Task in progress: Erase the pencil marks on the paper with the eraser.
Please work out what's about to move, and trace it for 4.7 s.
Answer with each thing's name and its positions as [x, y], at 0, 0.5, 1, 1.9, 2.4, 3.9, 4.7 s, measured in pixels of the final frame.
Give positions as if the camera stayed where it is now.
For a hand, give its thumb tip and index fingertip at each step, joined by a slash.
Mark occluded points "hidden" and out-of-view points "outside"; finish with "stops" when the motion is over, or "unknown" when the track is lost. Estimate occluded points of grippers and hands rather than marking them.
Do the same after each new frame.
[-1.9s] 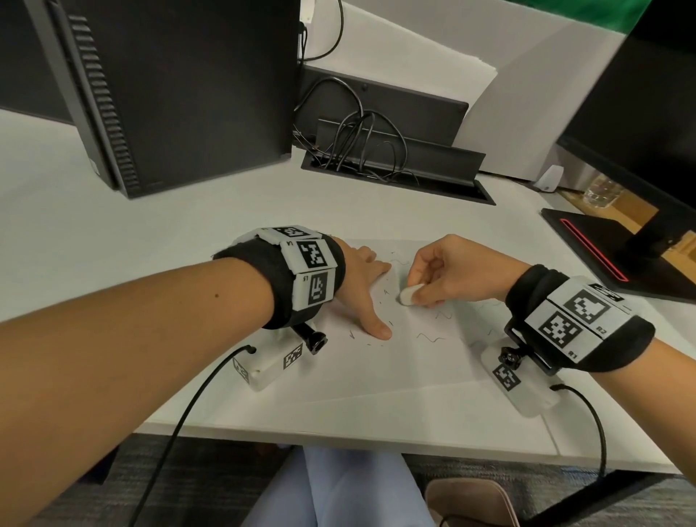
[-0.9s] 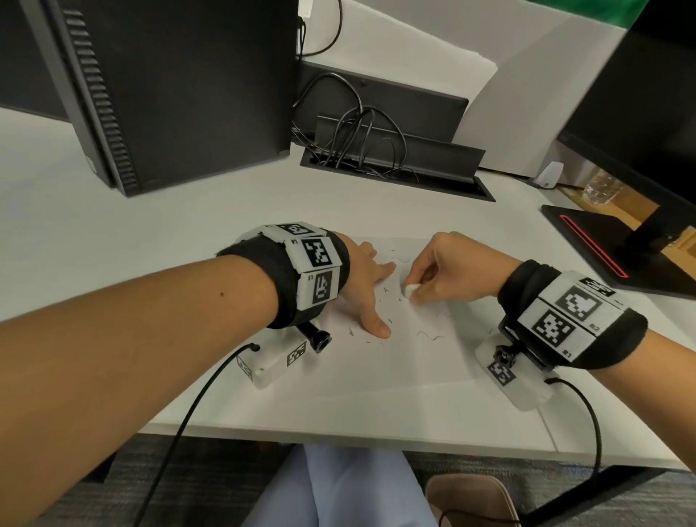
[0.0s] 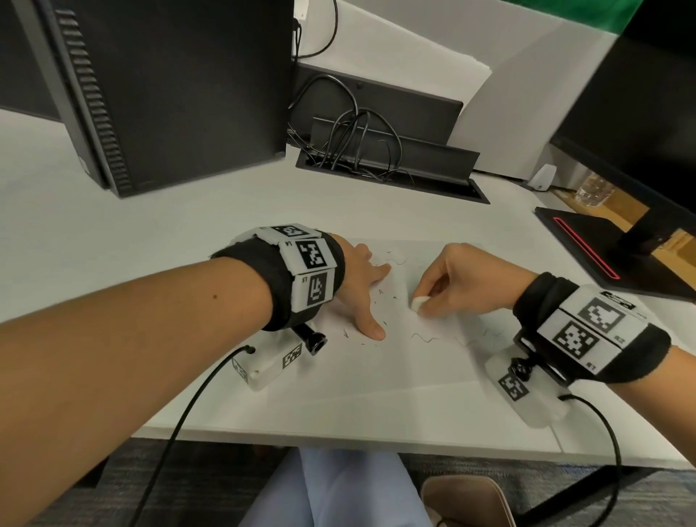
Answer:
small white eraser: [419, 304] [415, 306] [431, 293] [405, 296] [421, 313] [401, 328] [415, 332]
left hand: [379, 336]/[388, 261] [379, 335]/[388, 261] [377, 334]/[389, 260] [348, 321]/[369, 254] [357, 320]/[387, 264] [394, 350]/[406, 274] [392, 350]/[405, 268]
right hand: [414, 307]/[407, 307] [408, 307]/[404, 308] [426, 299]/[421, 300] [396, 302]/[396, 299] [417, 316]/[414, 315] [401, 330]/[412, 334] [408, 333]/[421, 335]

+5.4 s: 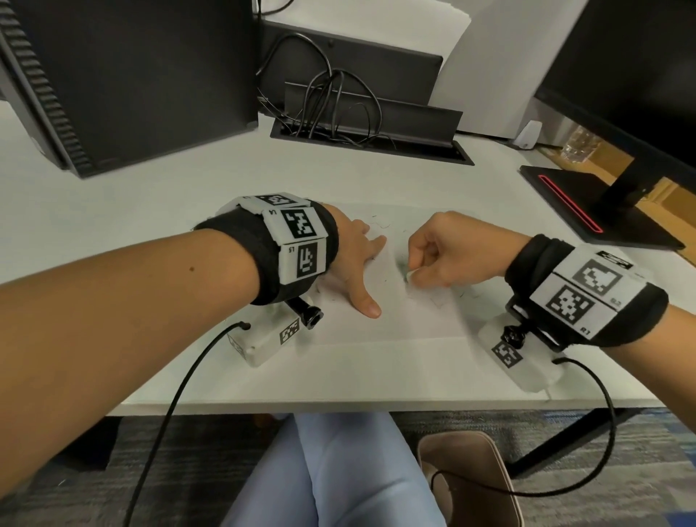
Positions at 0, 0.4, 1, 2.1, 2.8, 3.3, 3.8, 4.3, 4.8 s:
small white eraser: [411, 276] [406, 290] [422, 278] [393, 283] [385, 273] [402, 276] [429, 271] [388, 277] [394, 284]
right hand: [406, 279]/[413, 283] [402, 290]/[412, 293] [417, 280]/[426, 285] [391, 283]/[403, 284] [381, 276]/[393, 277] [396, 282]/[408, 283] [426, 272]/[436, 276] [383, 282]/[392, 284] [389, 287]/[397, 289]

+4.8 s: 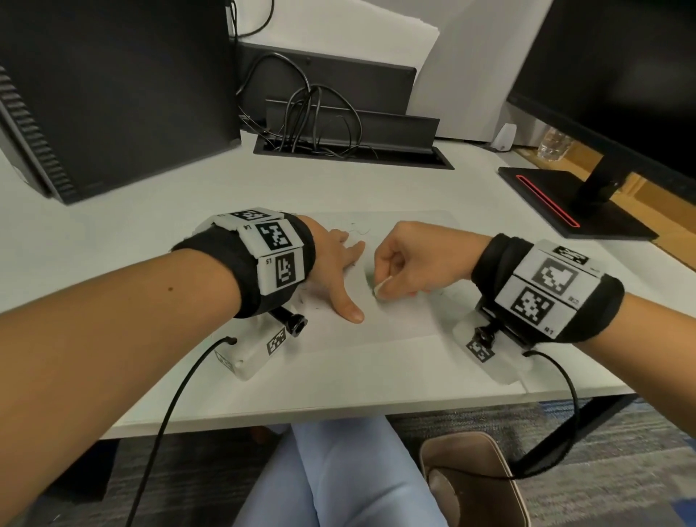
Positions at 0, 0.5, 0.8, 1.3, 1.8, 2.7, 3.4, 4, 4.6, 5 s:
small white eraser: [380, 289] [412, 265] [400, 278] [393, 297] [391, 300] [405, 284] [400, 297] [415, 267] [403, 297] [414, 284]
white paper sheet with pencil marks: [337, 277] [337, 277] [337, 277] [337, 277] [337, 277] [337, 277] [337, 277] [329, 272] [325, 275] [321, 275]
left hand: [358, 320]/[363, 240] [348, 317]/[360, 239] [339, 318]/[359, 243] [380, 321]/[392, 261] [382, 325]/[395, 258] [378, 324]/[390, 251] [374, 325]/[390, 252] [372, 320]/[381, 246] [396, 315]/[401, 255] [395, 315]/[399, 250]
right hand: [375, 292]/[382, 293] [406, 268]/[416, 269] [391, 281]/[403, 281] [385, 303]/[394, 300] [385, 301]/[391, 301] [398, 289]/[405, 290] [396, 299]/[406, 300] [407, 274]/[418, 275] [399, 301]/[408, 302] [408, 288]/[416, 291]

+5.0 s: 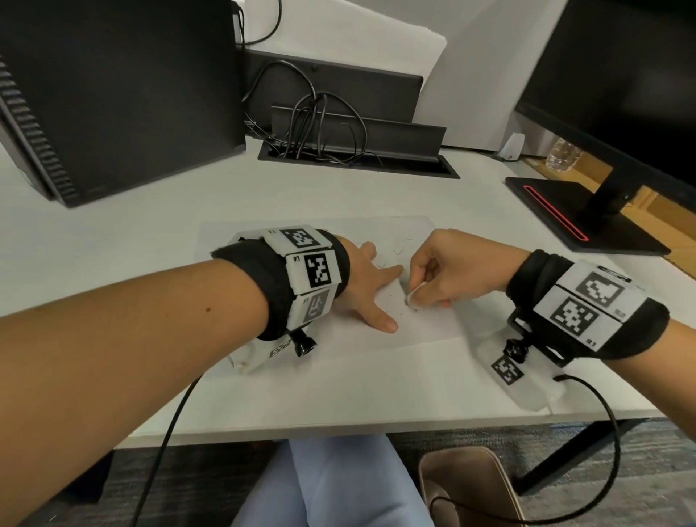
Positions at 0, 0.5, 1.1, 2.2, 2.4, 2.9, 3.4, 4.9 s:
small white eraser: [413, 297] [413, 291] [385, 296] [386, 264] [372, 261] [364, 272] [364, 282] [370, 277]
left hand: [394, 328]/[400, 261] [371, 327]/[388, 255] [365, 329]/[375, 254] [363, 287]/[364, 241] [369, 264]/[367, 260] [371, 270]/[365, 268] [370, 287]/[366, 286] [376, 280]/[370, 277]
right hand: [407, 301]/[415, 305] [410, 295]/[420, 298] [378, 299]/[385, 300] [378, 269]/[379, 265] [378, 264]/[373, 251] [388, 307]/[364, 263] [378, 316]/[356, 259] [382, 309]/[359, 256]

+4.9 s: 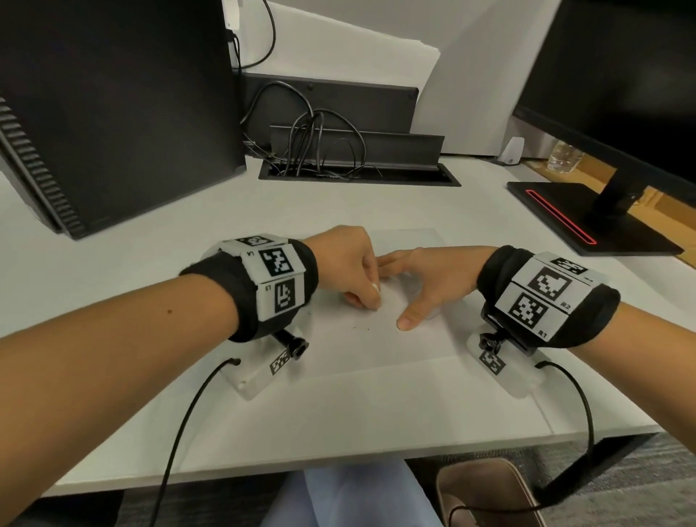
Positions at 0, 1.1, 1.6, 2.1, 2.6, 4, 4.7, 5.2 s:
small white eraser: [375, 296] [386, 295] [378, 301] [378, 309] [392, 298] [379, 264] [395, 287] [374, 306]
white paper sheet with pencil marks: [324, 300] [324, 300] [324, 300] [324, 300] [324, 300] [324, 300] [338, 291] [339, 289]
left hand: [381, 298]/[376, 295] [392, 299]/[387, 294] [388, 304]/[381, 302] [389, 316]/[383, 312] [392, 301]/[385, 297] [385, 271]/[378, 266] [407, 298]/[398, 294] [386, 320]/[378, 313]
right hand: [389, 327]/[363, 272] [392, 324]/[361, 275] [390, 327]/[368, 265] [389, 325]/[369, 264] [406, 329]/[371, 273] [425, 324]/[391, 266] [420, 336]/[384, 275] [415, 328]/[391, 266]

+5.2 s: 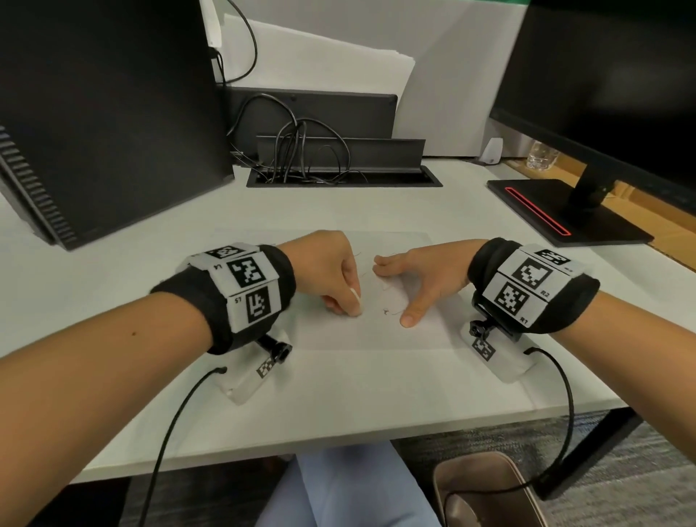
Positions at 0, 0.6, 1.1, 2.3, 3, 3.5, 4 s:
small white eraser: [356, 301] [358, 264] [395, 282] [385, 309] [393, 309] [402, 298] [413, 293]
white paper sheet with pencil marks: [323, 287] [320, 291] [320, 291] [303, 299] stops
left hand: [367, 314]/[360, 308] [364, 271]/[361, 256] [367, 296]/[371, 269] [387, 340]/[392, 279] [386, 341]/[390, 274] stops
right hand: [397, 320]/[374, 264] [395, 300]/[376, 262] [395, 294]/[399, 288] [381, 308]/[382, 311] [393, 307]/[397, 311] [403, 301]/[406, 308] [412, 296]/[415, 302]

